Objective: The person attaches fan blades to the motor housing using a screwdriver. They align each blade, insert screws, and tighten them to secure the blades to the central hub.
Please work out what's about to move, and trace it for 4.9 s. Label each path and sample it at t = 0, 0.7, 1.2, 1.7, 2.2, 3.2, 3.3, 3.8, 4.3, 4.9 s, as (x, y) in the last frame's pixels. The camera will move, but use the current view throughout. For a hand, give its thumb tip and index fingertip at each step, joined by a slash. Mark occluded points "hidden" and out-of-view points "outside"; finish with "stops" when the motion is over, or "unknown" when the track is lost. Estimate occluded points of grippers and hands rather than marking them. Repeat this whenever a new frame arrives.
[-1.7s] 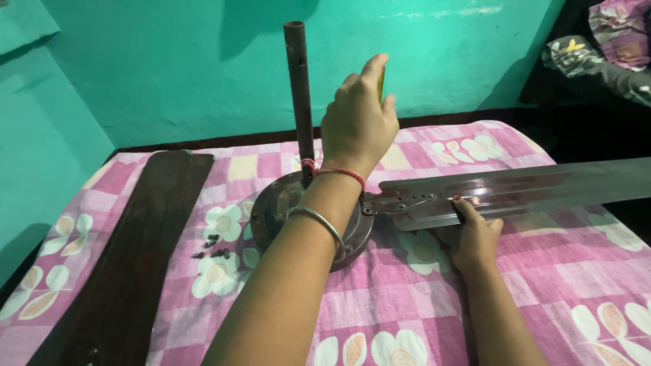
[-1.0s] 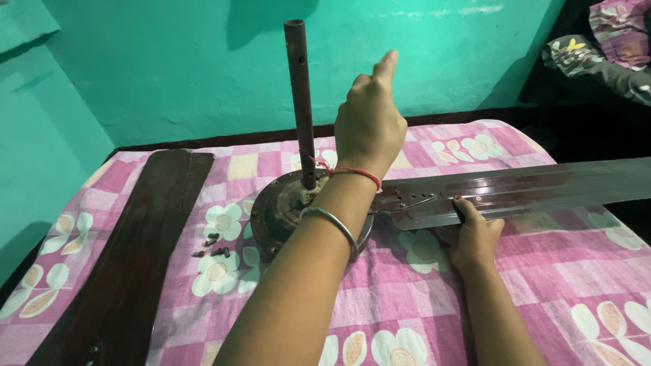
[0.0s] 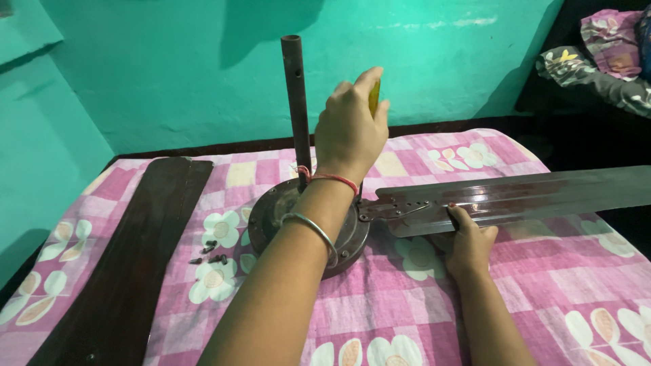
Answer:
yellow-handled screwdriver: (373, 102) (378, 97) (380, 95) (379, 98) (379, 100) (382, 96) (385, 94) (402, 99) (389, 108) (403, 161)
left hand: (382, 107)/(375, 73) (384, 103)/(380, 62) (379, 105)/(380, 64) (387, 108)/(377, 72) (388, 107)/(384, 69) (388, 106)/(387, 64) (386, 107)/(388, 67) (405, 114)/(402, 71) (403, 113)/(402, 64) (415, 165)/(429, 115)
right hand: (453, 207)/(466, 206) (455, 204)/(470, 204) (452, 202)/(470, 206) (452, 202)/(463, 198) (454, 203)/(467, 202) (457, 203)/(451, 204) (456, 204)/(452, 204) (448, 207)/(444, 206) (419, 217)/(415, 217) (419, 210)/(404, 210)

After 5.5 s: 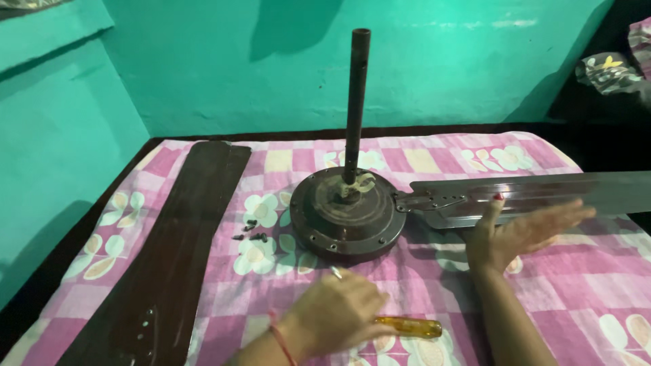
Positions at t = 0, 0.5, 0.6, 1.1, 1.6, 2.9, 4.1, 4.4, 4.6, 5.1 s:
yellow-handled screwdriver: (395, 325) (323, 321) stops
left hand: (389, 332)/(370, 307) (225, 220)/(219, 217) (231, 227)/(229, 223) (234, 227)/(235, 216) (236, 230)/(238, 227) (236, 237)/(238, 230) (232, 238)/(234, 223) (234, 240)/(236, 232) (232, 238)/(233, 228) (233, 252)/(235, 240)
right hand: (500, 196)/(573, 206) (303, 283)/(288, 240) (280, 279)/(266, 246) (248, 246)/(241, 219) (255, 251)/(247, 238) (253, 254)/(244, 235) (250, 246)/(247, 234) (252, 251)/(242, 240) (247, 246)/(248, 238) (254, 248)/(244, 234)

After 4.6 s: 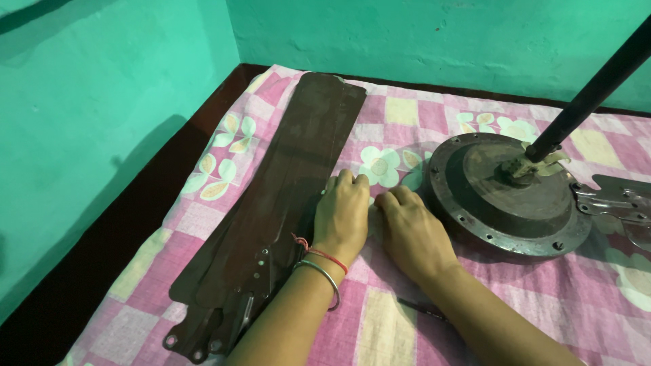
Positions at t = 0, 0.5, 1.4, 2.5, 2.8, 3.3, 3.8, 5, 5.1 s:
yellow-handled screwdriver: (425, 310) (425, 310) (425, 310) (425, 310) (425, 310) (425, 310) outside (572, 35) outside
small dark screw: hidden hidden (382, 202) (472, 156) (450, 172) (520, 198) (590, 198) stops
left hand: (359, 200)/(362, 188) (357, 214)/(360, 202) (365, 206)/(373, 202) (405, 209)/(412, 168) (406, 234)/(434, 187) (496, 312)/(466, 289) outside/(526, 345) outside outside
right hand: (379, 214)/(379, 204) (386, 218)/(375, 198) (386, 208)/(386, 196) (469, 160)/(472, 146) (460, 182)/(458, 168) (524, 208)/(534, 195) (598, 212)/(599, 198) (597, 209)/(600, 197) (597, 205)/(598, 195)

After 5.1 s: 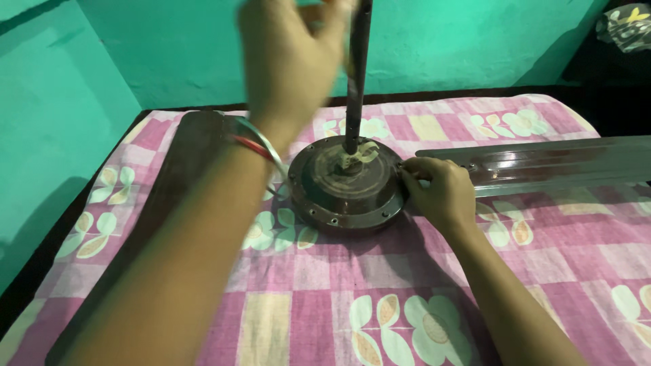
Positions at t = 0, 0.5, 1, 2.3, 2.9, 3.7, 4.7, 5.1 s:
yellow-handled screwdriver: (347, 56) (394, 92) (387, 86) (408, 88) (421, 84) (454, 66) (441, 69) (436, 73)
left hand: (348, 1)/(325, 1) (409, 95)/(410, 14) (393, 95)/(389, 22) (423, 94)/(407, 20) (435, 93)/(431, 12) (457, 73)/outside (453, 82)/(450, 10) (454, 76)/(453, 7)
right hand: (404, 171)/(405, 163) (412, 166)/(412, 154) (414, 170)/(408, 158) (404, 178)/(408, 167) (405, 179)/(411, 170) (413, 177)/(432, 180) (412, 176)/(416, 168) (407, 178)/(412, 168)

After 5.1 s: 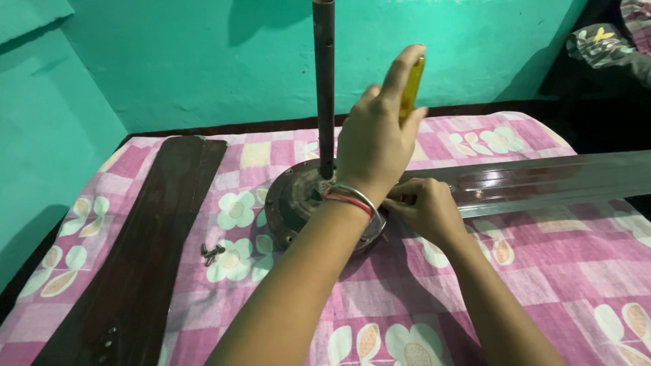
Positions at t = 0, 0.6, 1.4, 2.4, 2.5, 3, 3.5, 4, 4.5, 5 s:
right hand: (385, 202)/(391, 192) (386, 202)/(392, 192) (385, 202)/(393, 194) (385, 202)/(392, 192) (385, 202)/(389, 191) (387, 202)/(392, 194) (389, 202)/(402, 199) (389, 203)/(398, 196) (385, 202)/(387, 190) (384, 203)/(389, 190)

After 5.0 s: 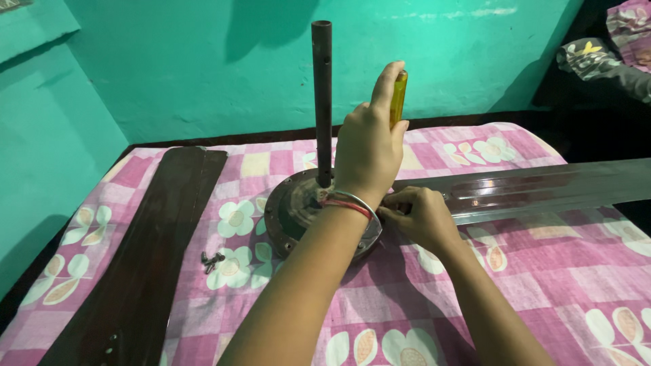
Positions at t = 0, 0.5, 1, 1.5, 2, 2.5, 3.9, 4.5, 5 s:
left hand: (407, 119)/(397, 57) (405, 118)/(402, 61) (405, 120)/(399, 60) (417, 116)/(418, 62) (412, 119)/(417, 60) (404, 112)/(405, 59) (415, 112)/(415, 59) (413, 116)/(420, 59) (411, 113)/(414, 57)

